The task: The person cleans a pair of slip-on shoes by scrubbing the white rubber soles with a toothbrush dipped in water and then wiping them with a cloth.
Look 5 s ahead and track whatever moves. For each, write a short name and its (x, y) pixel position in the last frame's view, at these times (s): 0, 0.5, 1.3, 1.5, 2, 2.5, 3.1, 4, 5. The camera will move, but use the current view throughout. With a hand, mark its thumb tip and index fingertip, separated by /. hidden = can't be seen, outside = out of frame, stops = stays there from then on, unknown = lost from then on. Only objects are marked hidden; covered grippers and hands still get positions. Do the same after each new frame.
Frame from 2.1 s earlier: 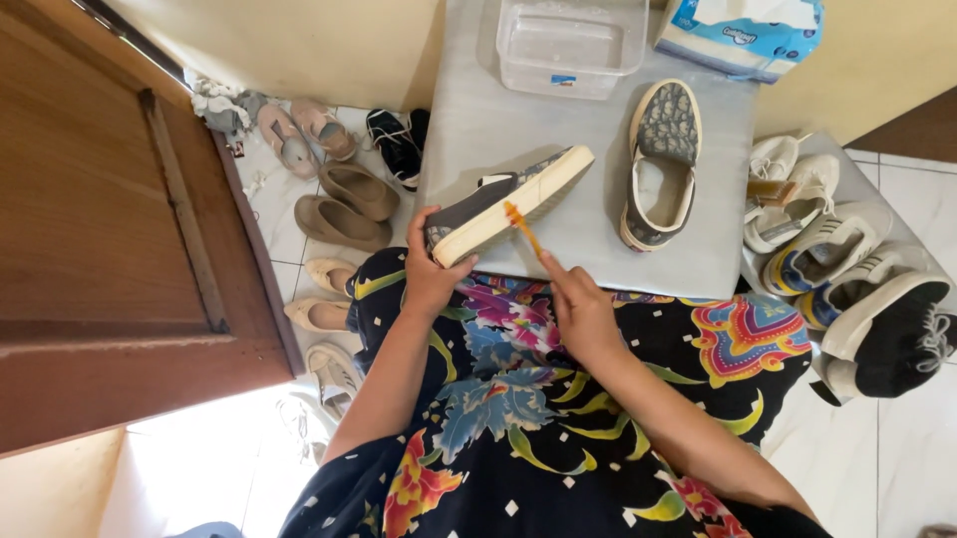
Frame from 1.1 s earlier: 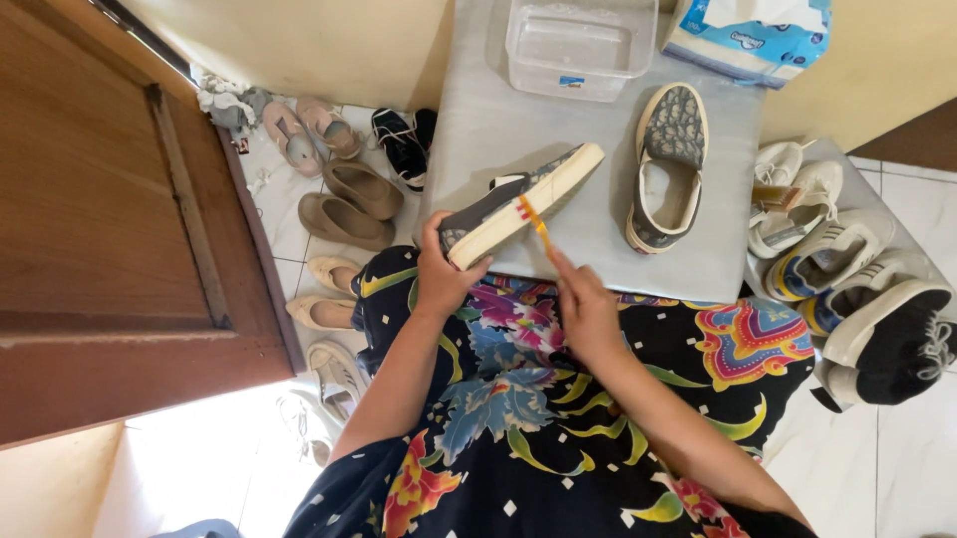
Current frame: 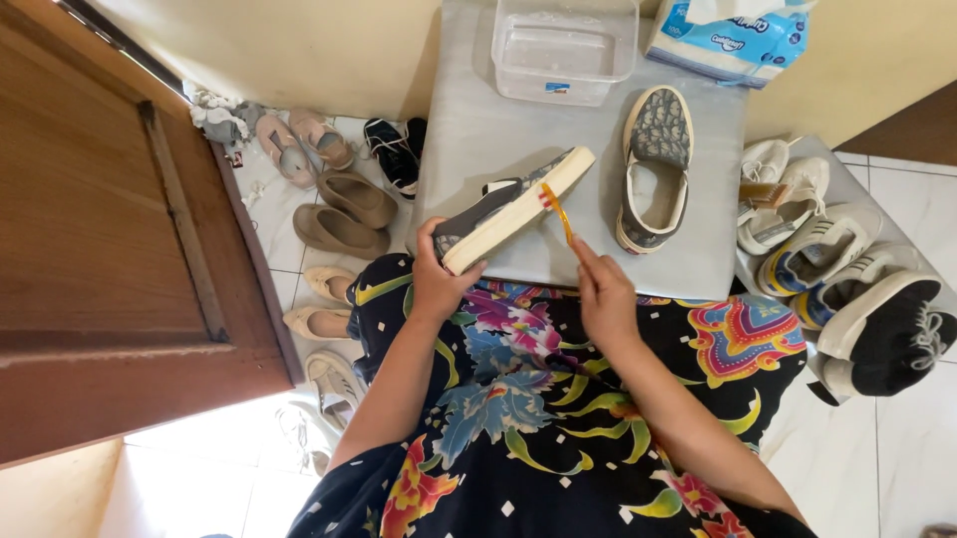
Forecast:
gray patterned slip-on shoe: (510, 211) (509, 207) (510, 209) (512, 212) (513, 213) (516, 212) (514, 224) stops
orange toothbrush: (562, 215) (533, 243) (510, 256) (599, 201) (605, 198) (578, 208) (606, 210) (565, 246) (586, 219)
right hand: (582, 272)/(571, 246) (557, 290)/(546, 287) (542, 301)/(525, 284) (610, 254)/(600, 229) (620, 253)/(610, 218) (601, 265)/(592, 235) (624, 258)/(613, 227) (594, 293)/(581, 268) (606, 273)/(597, 243)

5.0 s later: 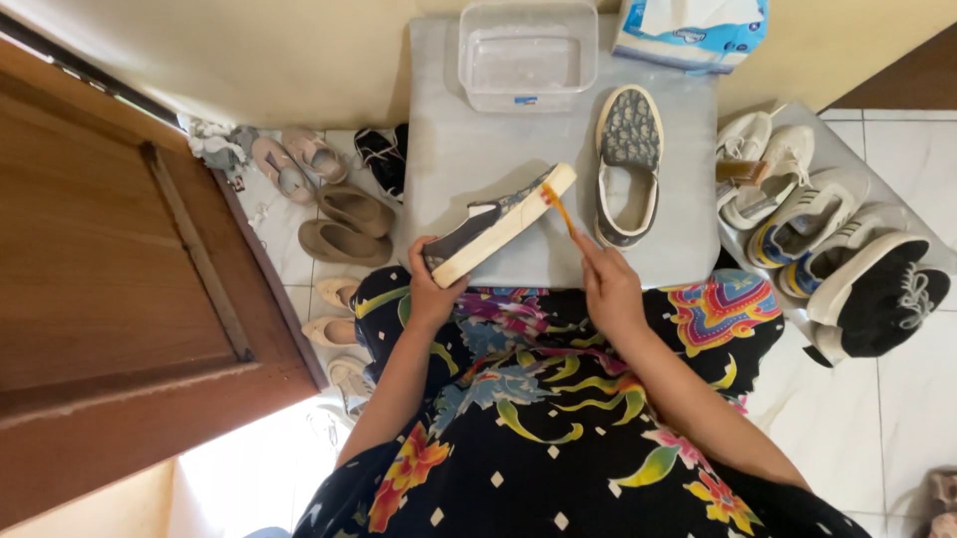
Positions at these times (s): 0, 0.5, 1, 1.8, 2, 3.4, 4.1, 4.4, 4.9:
orange toothbrush: (562, 212) (507, 260) (478, 276) (544, 53) (533, 64) (566, 37) (569, 78) (568, 99) (587, 92)
right hand: (589, 265)/(575, 236) (536, 301)/(524, 294) (518, 311)/(493, 290) (591, 79)/(568, 56) (581, 78)/(553, 59) (602, 65)/(596, 49) (598, 125)/(587, 101) (598, 138)/(588, 118) (608, 138)/(601, 112)

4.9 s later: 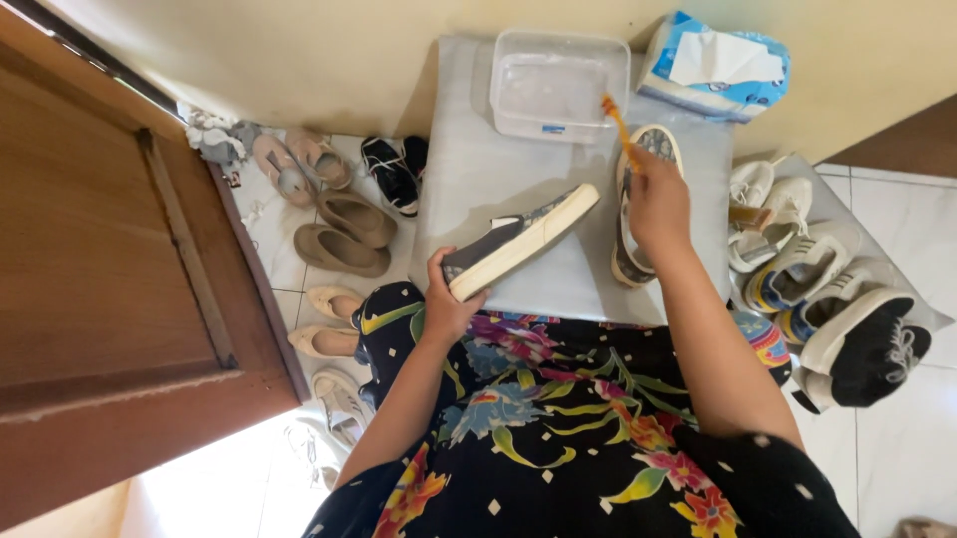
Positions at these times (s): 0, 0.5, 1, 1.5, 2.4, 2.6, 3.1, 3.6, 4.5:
orange toothbrush: (621, 126) (583, 235) (609, 213) (588, 228) (551, 261) (602, 219) (559, 254) (535, 268) (543, 262)
right hand: (637, 172)/(632, 146) (609, 289)/(598, 259) (628, 261)/(619, 236) (612, 282)/(600, 252) (580, 309)/(569, 289) (617, 272)/(610, 247) (580, 300)/(567, 274) (561, 308)/(548, 287) (562, 305)/(550, 284)

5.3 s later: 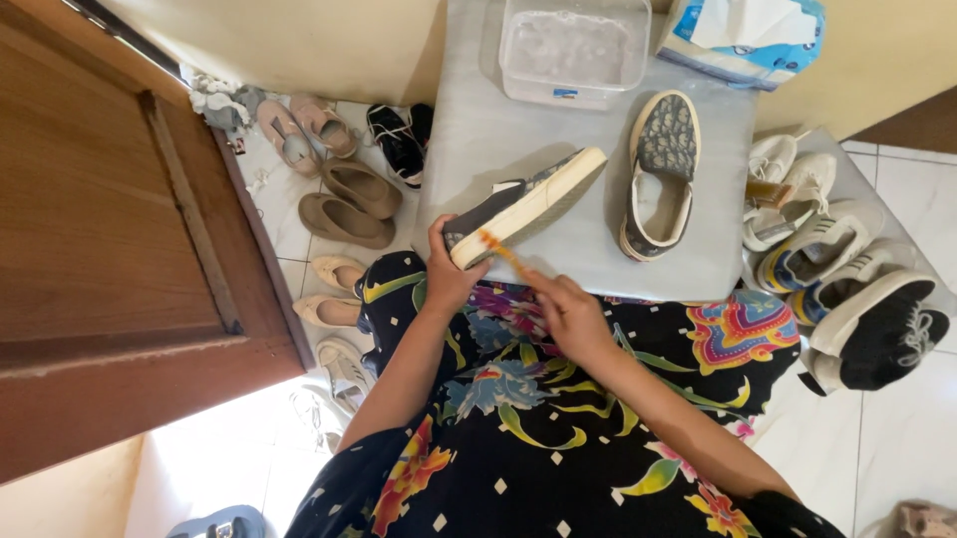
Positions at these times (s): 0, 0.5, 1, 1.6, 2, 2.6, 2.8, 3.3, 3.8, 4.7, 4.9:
gray patterned slip-on shoe: (522, 208) (523, 208) (516, 195) (519, 224) stops
orange toothbrush: (508, 257) (508, 256) (616, 247) (592, 267) (539, 276) (552, 259) (535, 282) (539, 291) (552, 264) (552, 276) (537, 285)
left hand: (494, 261)/(452, 214) (498, 261)/(456, 216) (519, 232)/(440, 163) (525, 221)/(502, 178) (483, 206)/(476, 182) (482, 220)/(472, 194) (483, 225)/(472, 197) (490, 229)/(482, 201) (492, 227)/(486, 200) stops
right hand: (540, 296)/(523, 275) (542, 299)/(528, 286) (639, 302)/(630, 268) (637, 329)/(621, 293) (592, 331)/(574, 309) (598, 311)/(582, 281) (588, 328)/(568, 299) (593, 330)/(570, 304) (593, 309)/(577, 281) (602, 314)/(581, 292) (593, 325)/(569, 305)

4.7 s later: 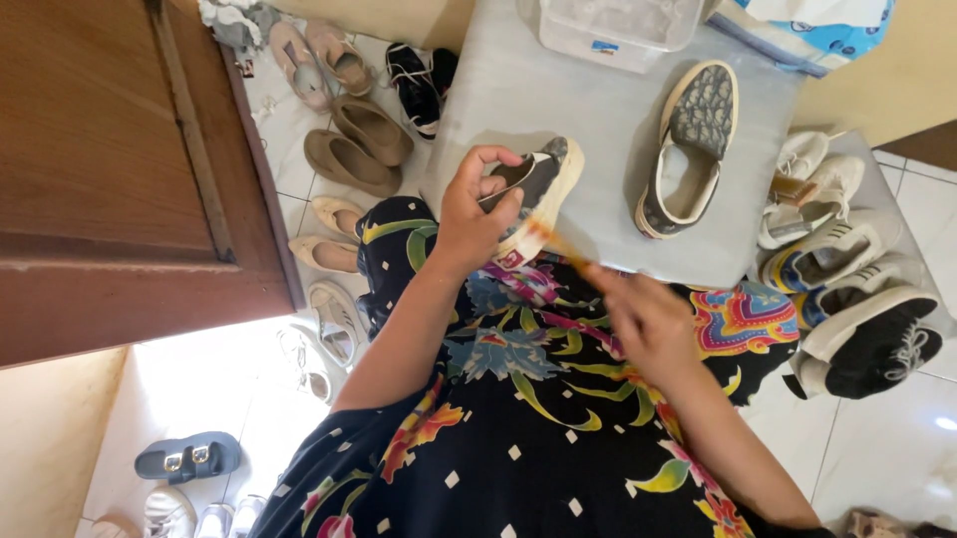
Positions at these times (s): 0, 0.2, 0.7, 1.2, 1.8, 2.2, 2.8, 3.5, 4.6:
gray patterned slip-on shoe: (534, 194) (534, 193) (535, 199) (532, 198) (529, 198) (528, 195) (527, 193) (535, 188) (548, 166)
orange toothbrush: (565, 251) (549, 258) (549, 267) (563, 245) (569, 235) (557, 247) (551, 257) (572, 230) (603, 221)
left hand: (519, 193)/(520, 159) (515, 193)/(515, 161) (517, 196)/(517, 164) (515, 194)/(515, 164) (509, 192)/(510, 165) (506, 190)/(506, 162) (503, 187)/(502, 162) (519, 169)/(516, 150) (511, 144)/(508, 140)
right hand: (611, 297)/(593, 272) (600, 307)/(579, 283) (602, 313)/(582, 289) (609, 300)/(589, 271) (603, 291)/(590, 264) (590, 296)/(580, 268) (583, 303)/(573, 275) (606, 292)/(595, 261) (632, 284)/(626, 256)

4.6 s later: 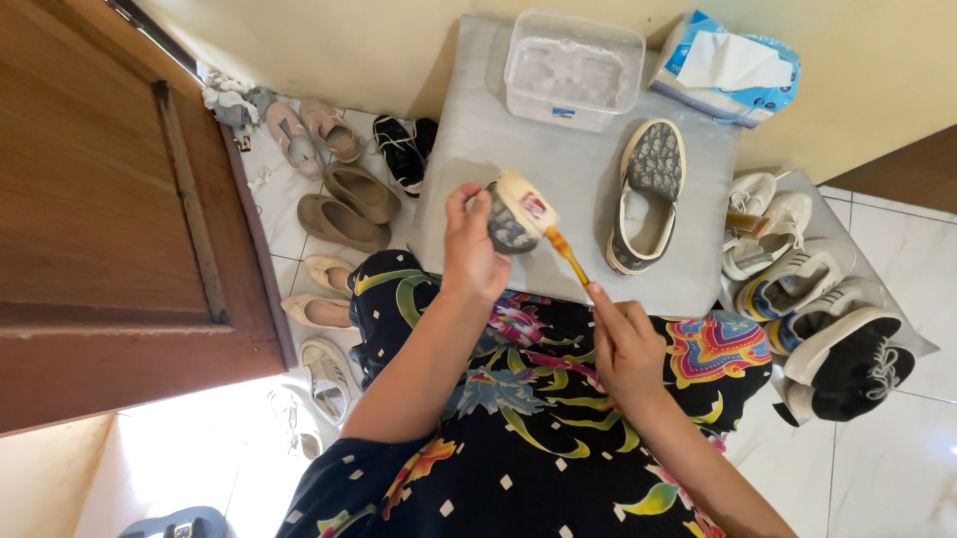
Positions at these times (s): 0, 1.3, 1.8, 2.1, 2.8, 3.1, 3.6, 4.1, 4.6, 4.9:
gray patterned slip-on shoe: (516, 212) (509, 217) (521, 218) (515, 219) (505, 219) (512, 230) (502, 228) (492, 230) (492, 233) (497, 239)
orange toothbrush: (570, 257) (556, 254) (542, 240) (560, 242) (555, 246) (525, 254) (524, 245) (546, 234) (524, 261) (531, 246)
left hand: (482, 195)/(480, 191) (467, 207)/(460, 203) (487, 210)/(478, 205) (483, 212)/(474, 209) (459, 204)/(463, 211) (460, 214)/(481, 222) (448, 221)/(478, 211) (440, 237)/(465, 227) (440, 238)/(464, 228) (448, 241)/(472, 233)
right hand: (602, 313)/(592, 287) (596, 307)/(581, 280) (594, 289)/(572, 266) (604, 294)/(588, 268) (592, 299)/(581, 272) (568, 299)/(555, 272) (553, 298)/(547, 268) (564, 284)/(559, 253) (556, 309)/(546, 281) (558, 301)/(547, 270)

